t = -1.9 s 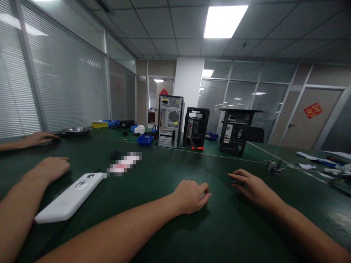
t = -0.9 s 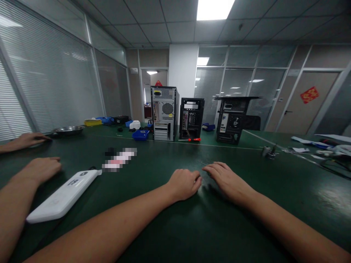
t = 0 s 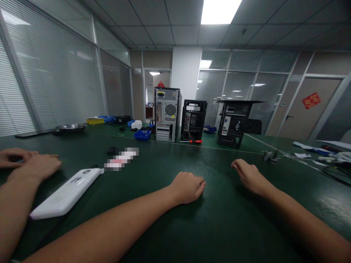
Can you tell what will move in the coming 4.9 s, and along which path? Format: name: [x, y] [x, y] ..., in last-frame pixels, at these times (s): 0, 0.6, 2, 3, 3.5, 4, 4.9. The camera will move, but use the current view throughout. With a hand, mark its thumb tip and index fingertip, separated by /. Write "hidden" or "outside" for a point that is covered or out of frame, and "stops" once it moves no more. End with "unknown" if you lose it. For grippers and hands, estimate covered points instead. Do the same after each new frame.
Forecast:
small gray metal cylindrical part: hidden hidden [267, 178] [267, 178] [267, 178] [267, 178] [235, 171]
right hand: [235, 167]/[232, 168] [264, 164]/[261, 166] [269, 170]/[266, 166] [268, 172]/[265, 171] unknown

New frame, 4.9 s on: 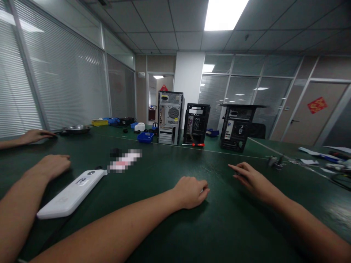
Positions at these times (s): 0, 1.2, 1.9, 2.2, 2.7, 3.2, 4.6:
small gray metal cylindrical part: [240, 176] [219, 183] [246, 181] [256, 181] [269, 180] stops
right hand: [237, 177]/[229, 166] [215, 193]/[212, 180] [243, 174]/[240, 174] [260, 172]/[257, 174] [271, 171]/[267, 172] [279, 174]/[275, 169] [274, 176]/[270, 173]

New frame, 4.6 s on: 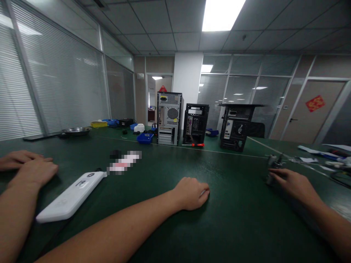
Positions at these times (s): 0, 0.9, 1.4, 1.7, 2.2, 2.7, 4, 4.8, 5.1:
small gray metal cylindrical part: [270, 180] [270, 180] [270, 180] [270, 180] [238, 176] [215, 187] [213, 191] hidden hidden
right hand: [273, 175]/[269, 172] [274, 174]/[273, 174] [272, 175]/[272, 180] unknown

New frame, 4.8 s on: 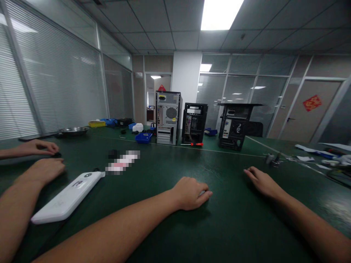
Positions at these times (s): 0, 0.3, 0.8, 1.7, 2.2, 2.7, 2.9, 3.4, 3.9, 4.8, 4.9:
small gray metal cylindrical part: hidden hidden [262, 177] [262, 177] [262, 177] [262, 177] [262, 176] [226, 177] hidden hidden hidden
thin silver metal rod: [202, 193] [202, 193] [202, 193] [203, 192] [202, 193] [202, 193] [203, 193] [199, 183] hidden hidden hidden
left hand: [212, 195]/[206, 194] [212, 195]/[207, 194] [213, 195]/[207, 194] [212, 196]/[207, 194] [211, 196]/[207, 193] [210, 195]/[207, 193] [210, 195]/[208, 194] [208, 183]/[202, 183] [207, 184]/[202, 185] [209, 187]/[202, 190] [209, 187]/[201, 191]
right hand: [245, 171]/[246, 175] [255, 169]/[255, 173] [268, 164]/[268, 168] [268, 174]/[261, 171] [264, 173]/[263, 171] [262, 171]/[261, 172] [260, 174]/[259, 170] [223, 181]/[215, 169] [221, 180]/[209, 169] [231, 171]/[230, 171] [242, 169]/[241, 169]

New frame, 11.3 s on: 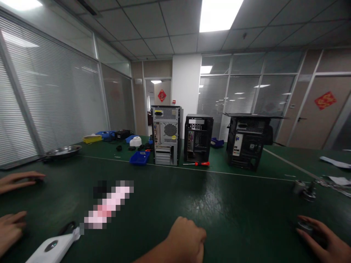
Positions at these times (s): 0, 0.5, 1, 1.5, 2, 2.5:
small gray metal cylindrical part: hidden hidden [218, 249] [228, 240] [224, 255] hidden
left hand: [200, 248]/[198, 247] [205, 240]/[203, 240] [211, 253]/[207, 245] [206, 241]/[208, 237] outside [205, 231]/[198, 239]

